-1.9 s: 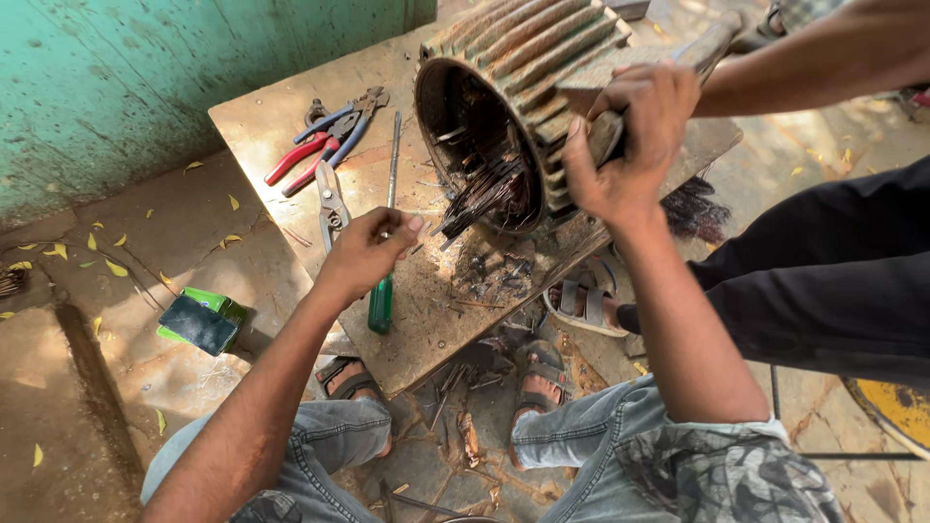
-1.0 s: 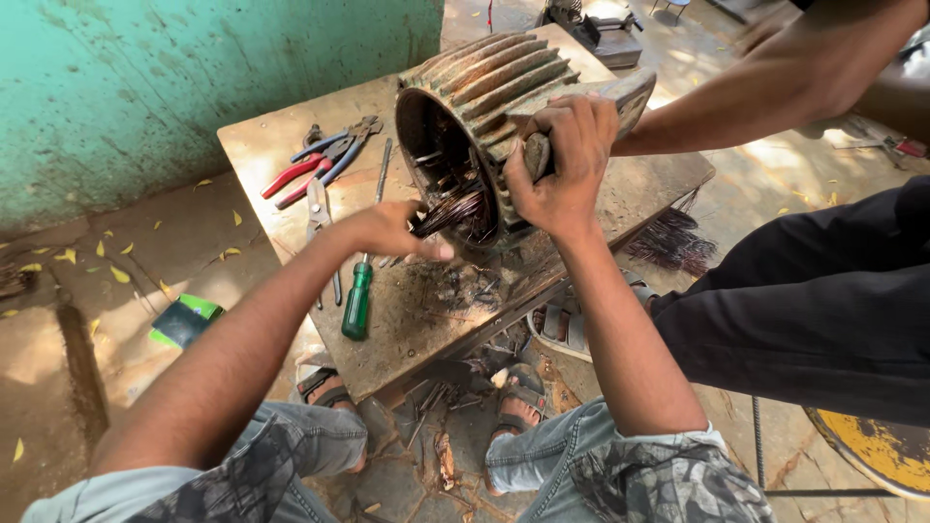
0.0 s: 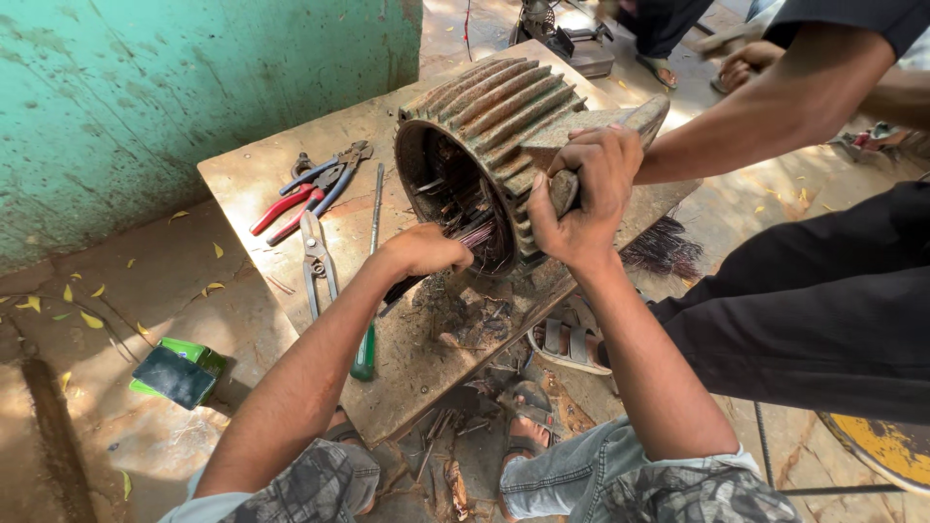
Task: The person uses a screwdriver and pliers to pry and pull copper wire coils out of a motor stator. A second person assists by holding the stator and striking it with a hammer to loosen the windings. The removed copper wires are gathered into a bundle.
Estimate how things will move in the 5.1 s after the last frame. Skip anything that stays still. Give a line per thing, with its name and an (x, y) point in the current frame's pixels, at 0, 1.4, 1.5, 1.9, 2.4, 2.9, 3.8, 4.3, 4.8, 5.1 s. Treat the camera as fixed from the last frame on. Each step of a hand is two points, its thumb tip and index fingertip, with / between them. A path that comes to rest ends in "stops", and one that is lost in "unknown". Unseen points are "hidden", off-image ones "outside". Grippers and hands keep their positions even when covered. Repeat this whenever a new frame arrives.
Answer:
copper wire coil bundle: (433, 261) (409, 297) (378, 317) (378, 327) (395, 375) (392, 386) (398, 364) (411, 378) (461, 428) (482, 427)
left hand: (460, 267)/(436, 271) (426, 307)/(417, 302) (405, 324)/(398, 319) (407, 337)/(388, 317) (425, 309)/(420, 324) (418, 309)/(413, 332) (396, 273)/(389, 294) (417, 312)/(403, 335) (423, 339)/(404, 352) (403, 254)/(404, 257)
right hand: (544, 178)/(564, 168) (536, 187)/(558, 176) (539, 186)/(560, 176) (552, 189)/(573, 179) (426, 354)/(446, 376) (435, 355)/(428, 362) (454, 337)/(450, 347) (447, 358)/(440, 369) (464, 424)/(470, 422) (489, 432)/(507, 428)

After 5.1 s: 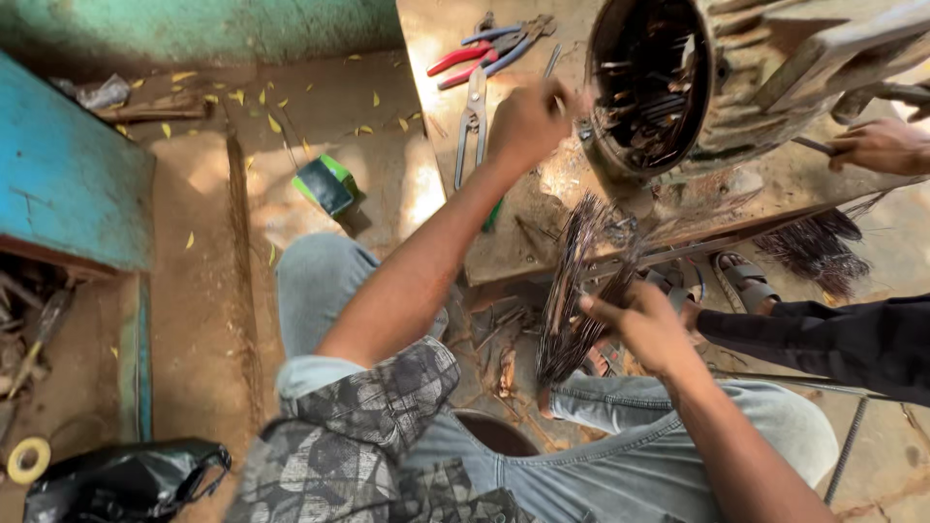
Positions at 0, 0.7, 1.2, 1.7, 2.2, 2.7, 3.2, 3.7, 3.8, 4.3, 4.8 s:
copper wire coil bundle: (578, 298) (596, 278) (583, 274) (552, 282) (562, 281) (567, 259) stops
white insulation paper strip: hidden hidden hidden (531, 230) (547, 232) (565, 249) (564, 260) (563, 266) (563, 266) (568, 259) (562, 250)
left hand: (576, 108)/(570, 116) (541, 214)/(561, 242) (536, 234)/(559, 274) (525, 247)/(545, 275) (535, 251)/(548, 286) (533, 252)/(557, 298) (540, 256)/(554, 304) (540, 246)/(555, 298) (542, 246)/(555, 298) (537, 243)/(570, 282) (537, 244)/(556, 290)
right hand: (584, 303)/(600, 310) (623, 298)/(627, 305) (619, 275)/(617, 280) (597, 264)/(587, 276) (627, 265)/(655, 297) (570, 273)/(585, 239) (576, 272)/(574, 262) (580, 269)/(576, 263) (579, 271)/(576, 265) (557, 302)/(574, 281) (566, 299)/(572, 289)

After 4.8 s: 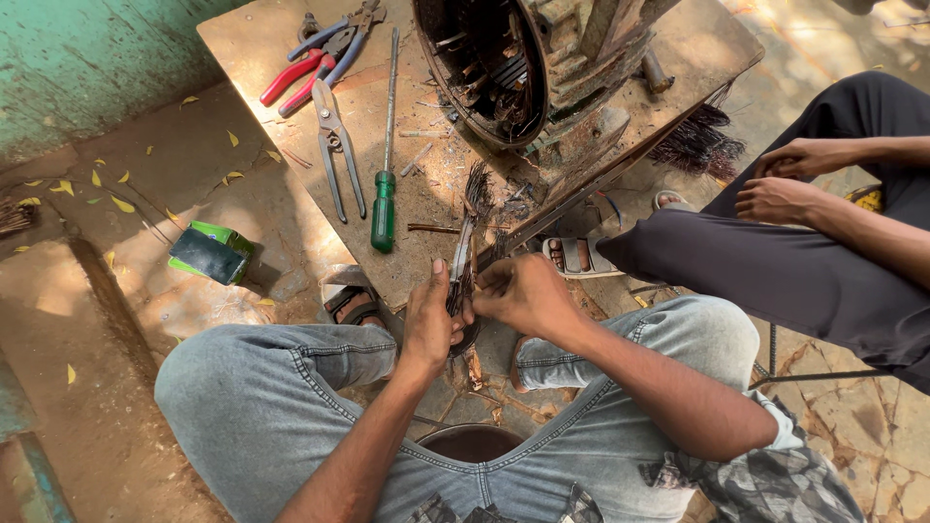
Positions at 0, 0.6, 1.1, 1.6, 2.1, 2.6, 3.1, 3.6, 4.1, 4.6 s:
copper wire coil bundle: (466, 266) (470, 268) (472, 264) (465, 263) (462, 259) (477, 266) (473, 285) (473, 276) (477, 274) (456, 261)
white insulation paper strip: (461, 256) (465, 255) (468, 261) (443, 251) (450, 254) (467, 278) (468, 292) (499, 264) (533, 234) (569, 201)
left hand: (433, 261)/(471, 296) (441, 263)/(471, 296) (459, 295)/(474, 298) (459, 283)/(457, 267) (455, 283)/(458, 271) (455, 293)/(473, 285) (464, 316)/(467, 301) (463, 318)/(456, 284) (473, 329)/(455, 284) (442, 284)/(441, 272)
right hand: (483, 301)/(486, 287) (480, 288)/(481, 288) (476, 283)/(481, 288) (500, 275)/(498, 272) (521, 260)/(523, 242) (484, 289)/(474, 268) (504, 299)/(471, 275) (486, 291)/(483, 278) (496, 288)/(496, 277) (553, 209)/(556, 199)

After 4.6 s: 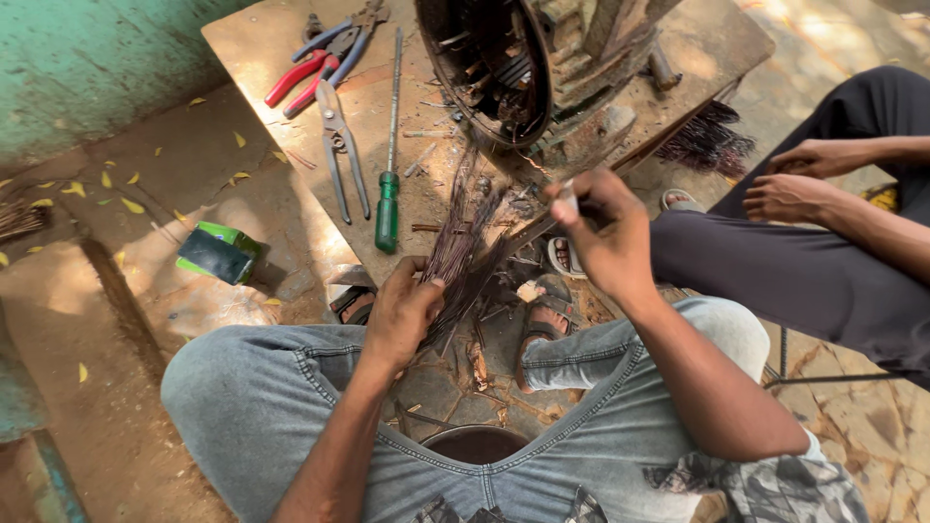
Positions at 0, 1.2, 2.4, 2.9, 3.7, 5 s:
copper wire coil bundle: (455, 261) (468, 264) (469, 264) (466, 266) (461, 262) (480, 258)
left hand: (440, 284)/(439, 272) (432, 265)/(466, 281) (428, 267)/(474, 275) (425, 265)/(469, 281) (409, 260)/(460, 276) (440, 269)/(444, 308)
right hand: (551, 208)/(554, 199) (478, 293)/(482, 274) (478, 288)/(479, 279) (486, 282)/(482, 277) (525, 261)/(520, 249) (564, 192)/(583, 169)

